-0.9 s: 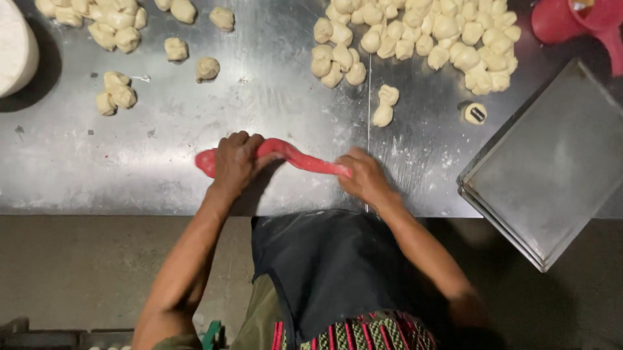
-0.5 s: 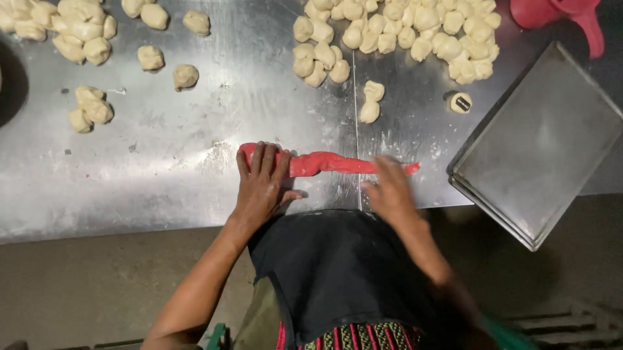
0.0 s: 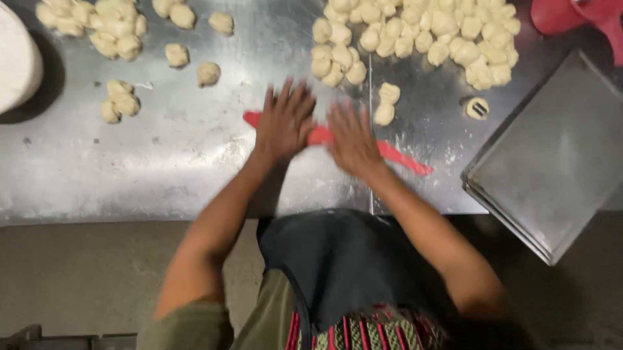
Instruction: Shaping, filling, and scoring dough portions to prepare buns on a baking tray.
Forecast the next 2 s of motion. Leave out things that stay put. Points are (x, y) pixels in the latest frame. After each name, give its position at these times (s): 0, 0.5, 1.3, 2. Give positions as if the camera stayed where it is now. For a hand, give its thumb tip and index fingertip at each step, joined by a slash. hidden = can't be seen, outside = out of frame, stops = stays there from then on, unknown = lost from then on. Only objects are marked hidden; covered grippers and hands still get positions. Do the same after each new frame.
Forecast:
red dough rope: (331, 137) (315, 147) (309, 123) (337, 167)
left hand: (314, 122)/(312, 96) (275, 136)/(247, 107) (300, 90)/(276, 61) (403, 143)/(386, 106)
right hand: (328, 146)/(331, 109) (287, 140)/(308, 105) (327, 113)/(349, 79) (421, 159)/(444, 136)

